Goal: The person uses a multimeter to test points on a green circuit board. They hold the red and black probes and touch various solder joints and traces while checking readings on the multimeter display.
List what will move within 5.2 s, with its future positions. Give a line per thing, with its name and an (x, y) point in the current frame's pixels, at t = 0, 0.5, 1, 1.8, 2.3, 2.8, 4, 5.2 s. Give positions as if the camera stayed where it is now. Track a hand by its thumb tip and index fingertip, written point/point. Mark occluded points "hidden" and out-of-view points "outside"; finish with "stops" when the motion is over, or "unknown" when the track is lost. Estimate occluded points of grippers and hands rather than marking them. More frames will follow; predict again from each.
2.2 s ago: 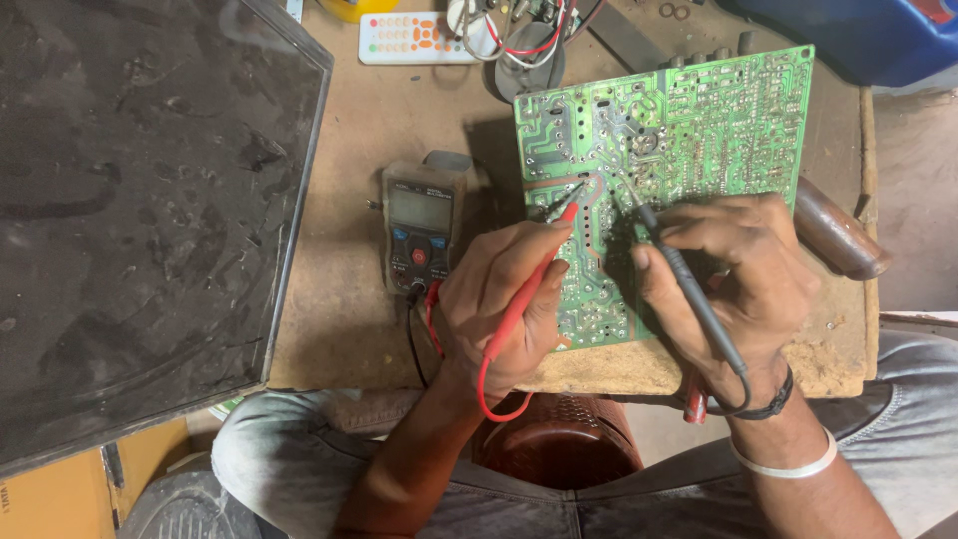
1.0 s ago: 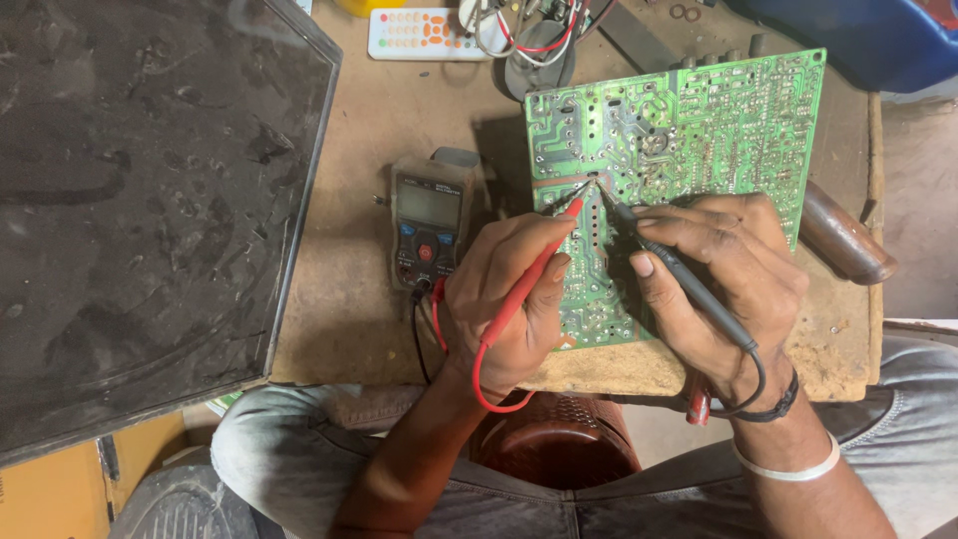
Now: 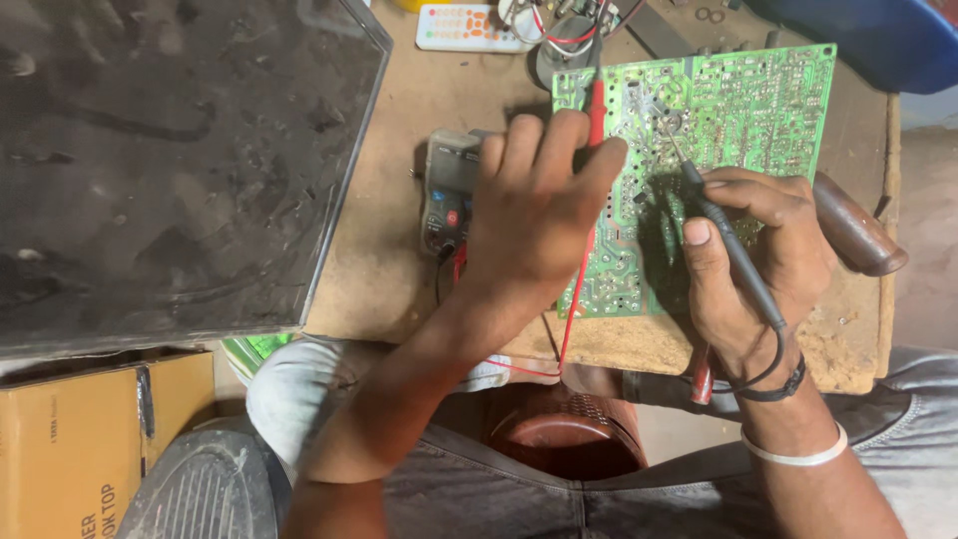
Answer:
red multimeter probe: (594, 147) (580, 138) (580, 129) (591, 124) (586, 130) (597, 212) (583, 262) (588, 264)
black multimeter probe: (733, 247) (732, 244) (731, 243) (737, 242) (738, 246) (738, 249) (756, 248) (734, 259)
left hand: (601, 180)/(617, 153) (585, 178)/(602, 154) (592, 162)/(602, 144) (590, 167)/(615, 122) (599, 165)/(607, 141) (641, 222)/(625, 204) (612, 272)/(596, 271) (612, 268)/(605, 271)
right hand: (691, 213)/(721, 192) (688, 213)/(719, 195) (684, 211)/(718, 192) (695, 210)/(726, 193) (694, 214)/(727, 193) (697, 209)/(733, 197) (715, 202)/(739, 205) (695, 218)/(708, 206)

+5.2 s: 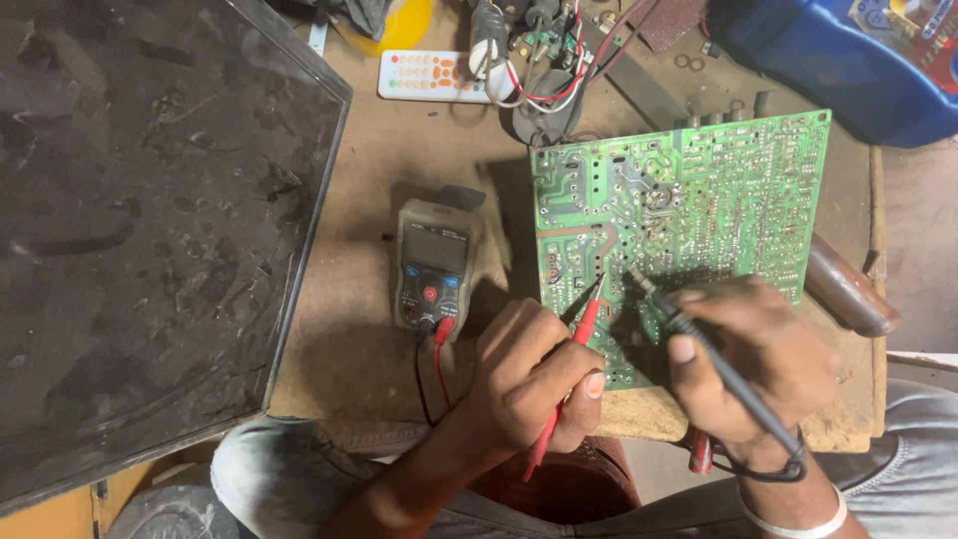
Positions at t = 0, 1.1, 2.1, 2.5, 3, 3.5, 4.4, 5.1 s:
black multimeter probe: (721, 367) (709, 367) (706, 370) (702, 367) (709, 377) (707, 373) (705, 365) (697, 357)
right hand: (680, 322)/(692, 304) (649, 315)/(648, 300) (643, 314)/(647, 304) (641, 313)/(646, 299) (642, 320)/(644, 312) (643, 320)/(644, 313) (651, 320)/(651, 309) (643, 308)/(645, 298)

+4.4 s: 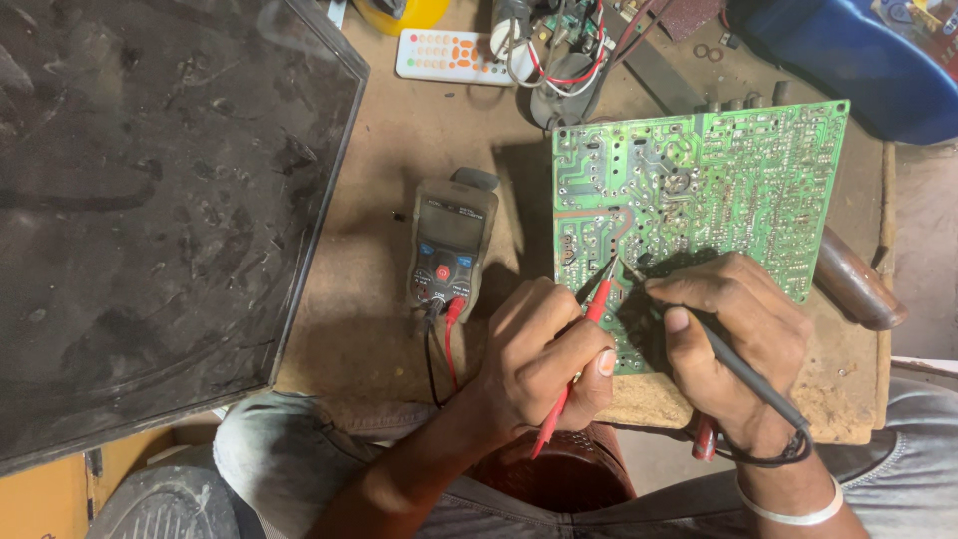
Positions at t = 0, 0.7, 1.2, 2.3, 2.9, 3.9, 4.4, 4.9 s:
red multimeter probe: (579, 349) (578, 348) (577, 348) (575, 303) (576, 316) (588, 311) (560, 330) (559, 335)
black multimeter probe: (726, 355) (717, 347) (716, 347) (732, 363) (733, 364) (742, 369) (732, 362) (731, 360)
left hand: (608, 345)/(594, 349) (606, 345)/(592, 349) (605, 344)/(593, 349) (625, 311)/(604, 257) (619, 314)/(609, 262) (595, 294)/(598, 279) (599, 305)/(595, 276) (598, 308)/(598, 280)
right hand: (672, 308)/(671, 297) (664, 295)/(665, 285) (660, 293)/(660, 283) (680, 300)/(686, 284) (682, 301)/(688, 281) (678, 302)/(680, 299) (663, 297)/(670, 291) (666, 294)/(671, 294)

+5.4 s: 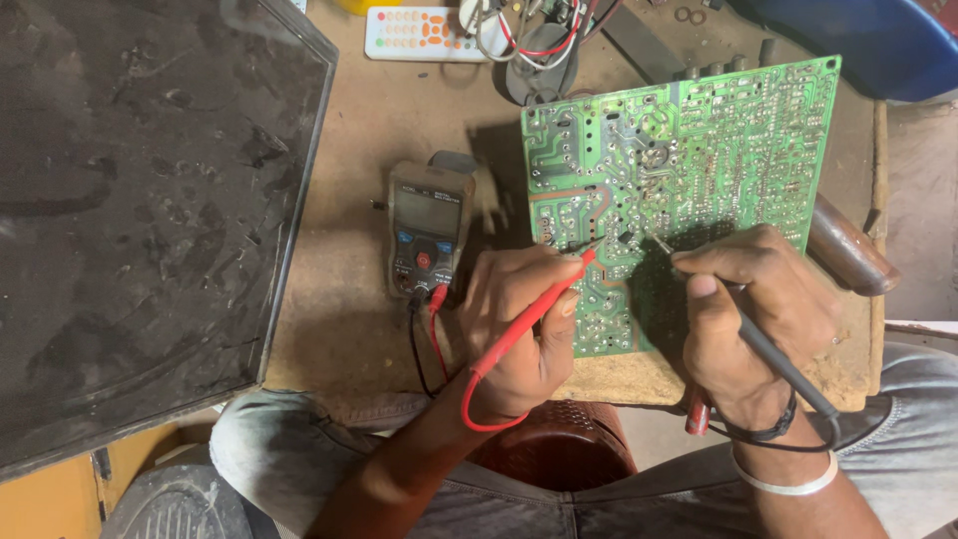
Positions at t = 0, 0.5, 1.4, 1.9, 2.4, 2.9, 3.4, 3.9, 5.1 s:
black multimeter probe: (756, 338) (749, 337) (773, 335) (767, 336) (757, 338) (764, 338) (746, 317) stops
right hand: (703, 264)/(700, 270) (691, 264)/(689, 267) (717, 254)/(708, 252) (711, 258)/(700, 256) (708, 259)/(701, 261) (709, 257)/(700, 253) (707, 254)/(732, 242) (686, 255)/(713, 251) (697, 257)/(718, 261)

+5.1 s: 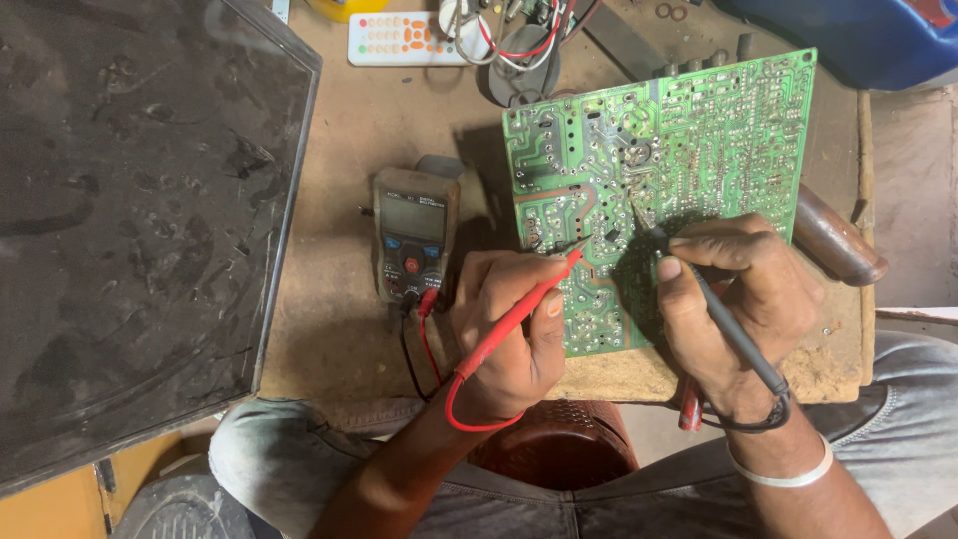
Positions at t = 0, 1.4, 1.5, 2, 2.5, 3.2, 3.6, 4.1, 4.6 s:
red multimeter probe: (515, 313) (515, 315) (515, 315) (514, 314) (515, 315) (518, 314) (518, 314) (519, 315) (471, 332)
black multimeter probe: (718, 311) (712, 275) (716, 272) (712, 273) (730, 276) (726, 292) (730, 287) (724, 292) (691, 323)
left hand: (559, 285)/(557, 259) (558, 288)/(556, 261) (559, 289)/(555, 260) (558, 285)/(556, 259) (560, 288)/(557, 259) (560, 285)/(559, 259) (560, 285)/(559, 259) (561, 284)/(560, 257) (503, 317)/(489, 289)
right hand: (672, 253)/(692, 256) (669, 237)/(692, 215) (675, 236)/(698, 213) (674, 233)/(698, 218) (691, 238)/(714, 224) (691, 245)/(706, 239) (688, 243)/(708, 243) (681, 250)/(701, 247) (650, 281)/(664, 261)

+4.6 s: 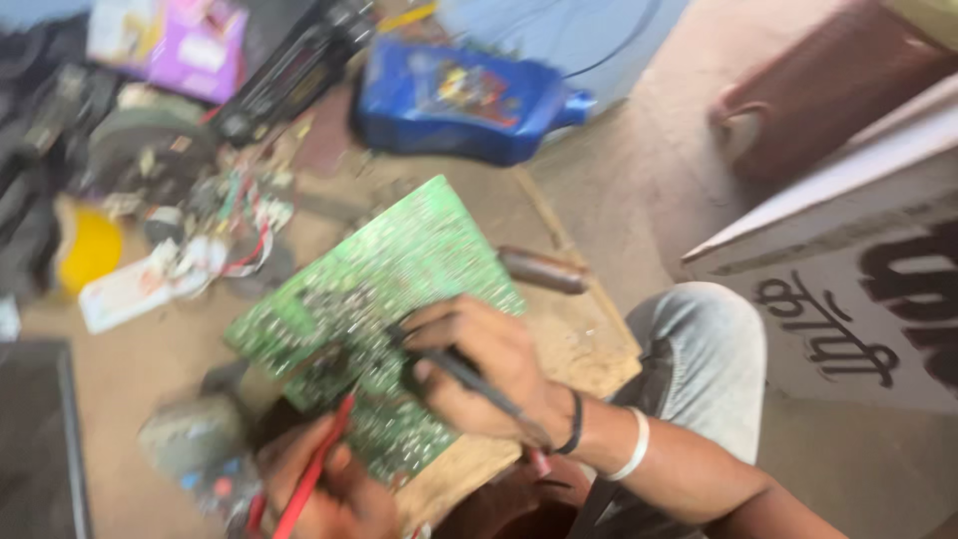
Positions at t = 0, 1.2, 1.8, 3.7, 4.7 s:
red multimeter probe: (317, 464) (391, 380) (402, 380) stops
black multimeter probe: (467, 377) (496, 338) (503, 341) hidden hidden
left hand: (340, 438)/(325, 418) (409, 377)/(388, 336) (420, 373)/(400, 332) stops
right hand: (429, 359)/(423, 343) (463, 329)/(468, 302) (464, 330)/(469, 303) unknown

